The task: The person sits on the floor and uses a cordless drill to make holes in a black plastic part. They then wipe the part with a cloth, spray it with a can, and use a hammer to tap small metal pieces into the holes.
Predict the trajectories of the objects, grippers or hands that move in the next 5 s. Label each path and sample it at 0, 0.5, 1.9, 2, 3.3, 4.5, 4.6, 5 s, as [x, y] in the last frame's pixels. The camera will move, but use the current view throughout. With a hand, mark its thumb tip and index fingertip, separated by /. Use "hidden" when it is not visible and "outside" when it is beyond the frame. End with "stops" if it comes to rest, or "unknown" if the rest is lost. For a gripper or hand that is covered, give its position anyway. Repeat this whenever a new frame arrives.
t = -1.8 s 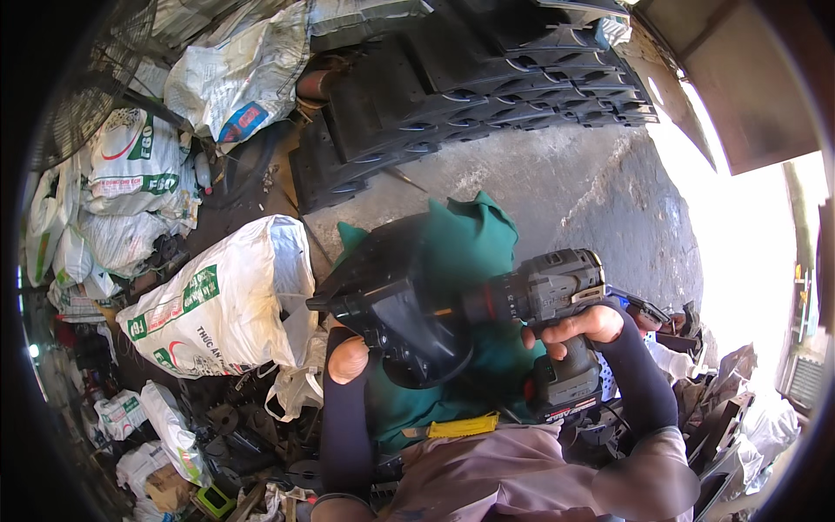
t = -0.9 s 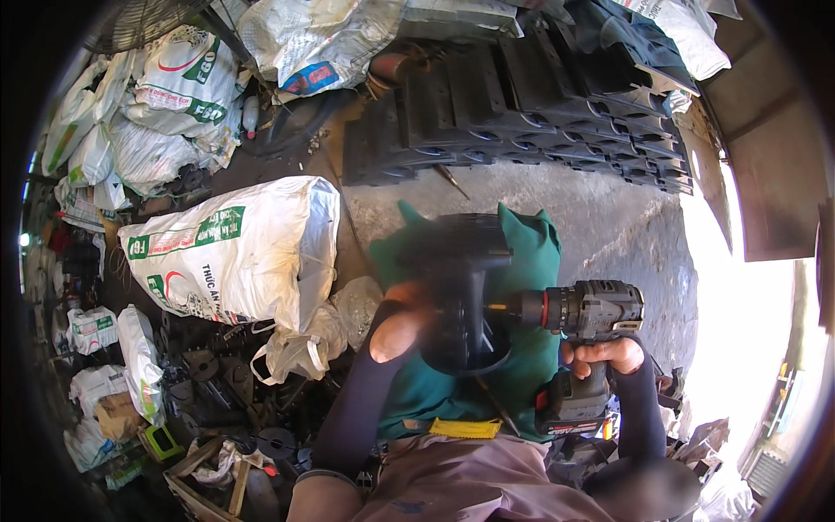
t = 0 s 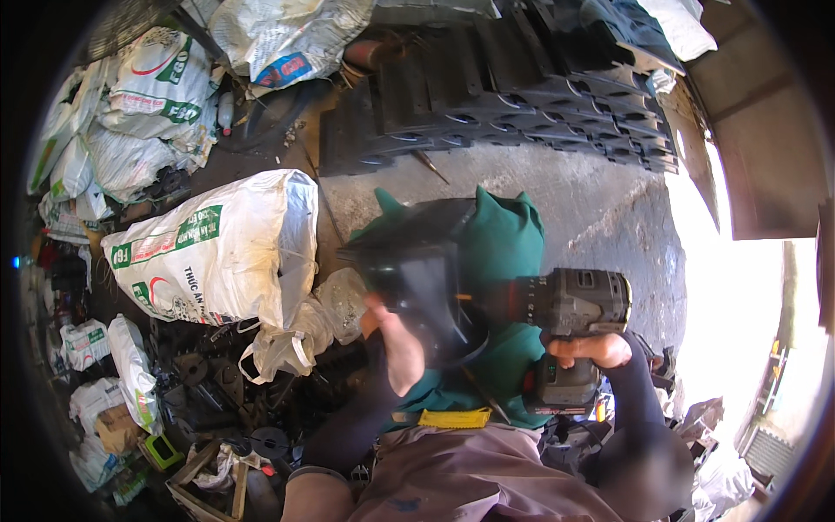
cordless drill: [571, 305] [568, 307] [637, 306] [634, 302] [638, 304] [598, 312] stops
black plastic housing: [417, 281] [414, 281] [460, 313] stops
left hand: [378, 298]/[389, 279] [364, 291]/[374, 266] [413, 346]/[413, 333] [367, 326]/[364, 314] [338, 304]/[340, 310] [419, 304]/[427, 299] [432, 305]/[432, 302] [443, 306]/[439, 304]
right hand: [555, 347]/[549, 331] [550, 347]/[538, 333] [622, 336]/[615, 302] [621, 336]/[615, 300] [618, 330]/[605, 312] [584, 354]/[567, 312] [584, 355]/[566, 319] [583, 353]/[563, 321]

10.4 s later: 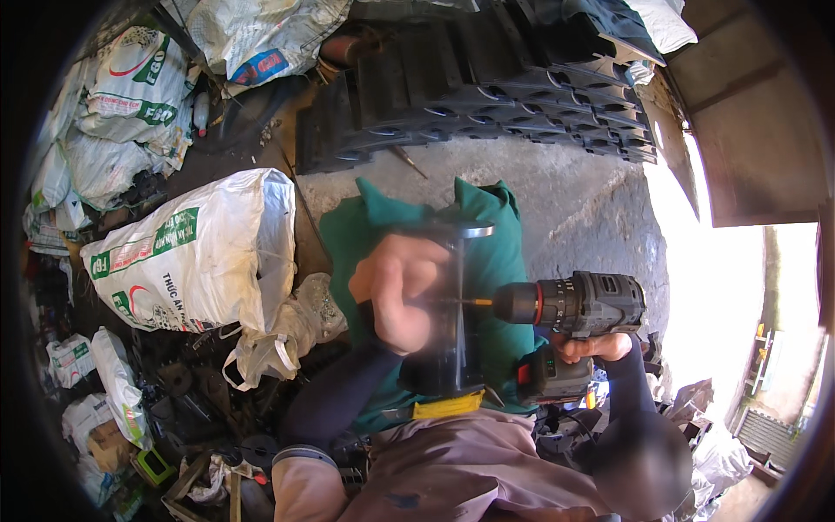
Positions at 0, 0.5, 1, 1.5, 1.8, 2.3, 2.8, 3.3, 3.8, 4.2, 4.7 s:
cordless drill: [584, 307] [588, 314] [598, 345] [591, 342] [591, 342] [591, 342] [591, 336] [586, 340] [584, 363] [580, 365] [598, 299]
left hand: [378, 255]/[436, 255] [331, 239]/[353, 225] [333, 312]/[341, 299] [412, 351]/[412, 348] [431, 355]/[424, 350] [428, 362]/[425, 357] [430, 359]/[427, 353] [427, 358]/[427, 350] [416, 330]/[452, 321] [398, 321]/[443, 306] [310, 287]/[317, 278]
right hand: [570, 349]/[555, 311] [571, 362]/[560, 321] [583, 385]/[578, 341] [573, 384]/[562, 338] [571, 385]/[562, 338] [572, 384]/[560, 336] [573, 379]/[565, 349] [568, 384]/[555, 347] [569, 396]/[557, 356] [573, 391]/[560, 354] [582, 339]/[569, 304]

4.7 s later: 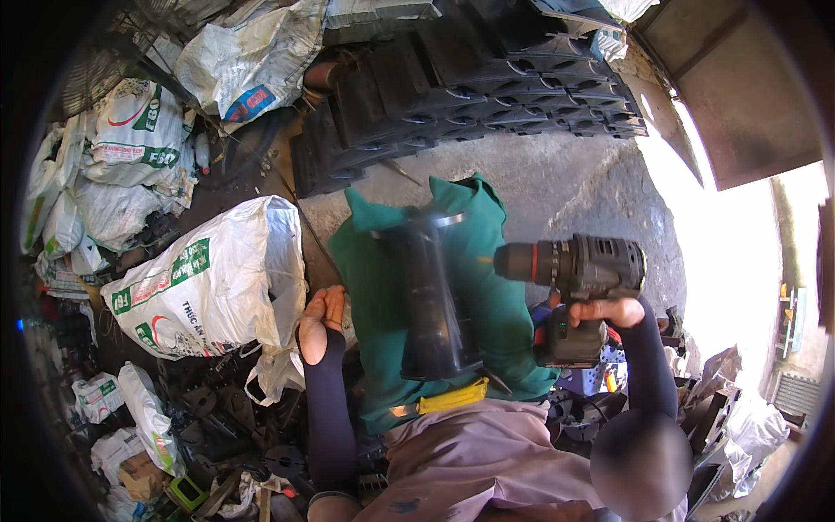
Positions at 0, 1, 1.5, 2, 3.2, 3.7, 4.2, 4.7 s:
cordless drill: [584, 270] [558, 229] [558, 229] [554, 226] [555, 249] [548, 237] [578, 265] [603, 284]
black plastic housing: [431, 295] [431, 295] [431, 295] [431, 295] [408, 293] [414, 302] [418, 317] [314, 299]
left hand: [315, 297]/[321, 289] [406, 251]/[403, 244] [405, 252]/[405, 248] [406, 252]/[407, 246] [356, 190]/[406, 229] [369, 194]/[411, 223] [428, 294]/[449, 287] [266, 308]/[259, 280]
right hand: [574, 313]/[557, 279] [557, 268]/[531, 238] [557, 266]/[533, 238] [555, 265]/[531, 241] [547, 296]/[534, 273] [541, 288]/[520, 261] [567, 296]/[560, 269] [589, 318]/[585, 308]

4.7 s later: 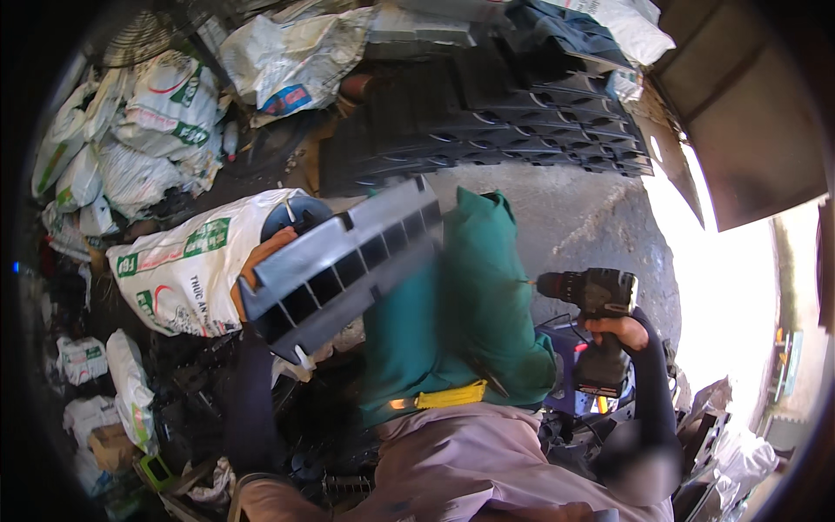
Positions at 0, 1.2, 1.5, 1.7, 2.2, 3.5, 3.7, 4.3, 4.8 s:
cordless drill: [600, 295] [578, 227] [582, 222] [587, 222] [596, 257] hidden hidden hidden hidden
black plastic housing: [342, 270] [194, 435] [200, 426] [186, 425] hidden hidden hidden hidden hidden
left hand: [292, 274]/[292, 247] [202, 433]/[205, 421] [205, 426]/[212, 424] [208, 425]/[215, 432] [345, 335]/[336, 320] [452, 309]/[444, 307] [449, 303]/[440, 300] [336, 311]/[336, 308] [363, 331]/[359, 334]
right hand: [587, 326]/[583, 317] [550, 266]/[546, 243] [545, 247]/[543, 231] [566, 256]/[563, 242] [572, 279]/[569, 269] [534, 291]/[538, 289] [535, 296]/[538, 295] [541, 304]/[543, 305] [554, 320]/[554, 323]

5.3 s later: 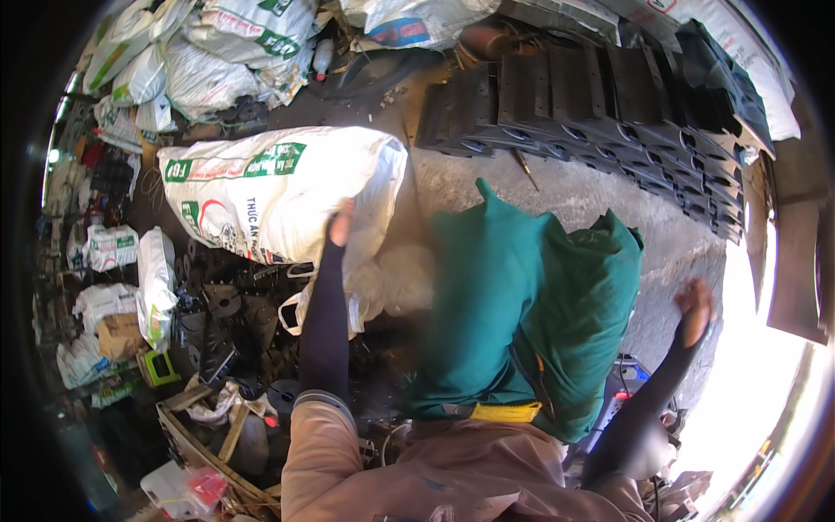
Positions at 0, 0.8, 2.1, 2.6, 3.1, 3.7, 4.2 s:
black plastic housing: hidden hidden [352, 206] [367, 226] [363, 223] [367, 332] [346, 233]
left hand: [347, 196]/[342, 197] [357, 204]/[353, 197] [344, 233]/[344, 216] [359, 237]/[343, 236] [346, 239]/[343, 229] [417, 229]/[426, 218] [291, 284]/[296, 252]
right hand: [695, 288]/[689, 281] [546, 206]/[541, 193] [533, 230]/[530, 199] [541, 226]/[539, 197] [546, 191]/[546, 174] [681, 353]/[682, 336] [569, 407]/[573, 394]

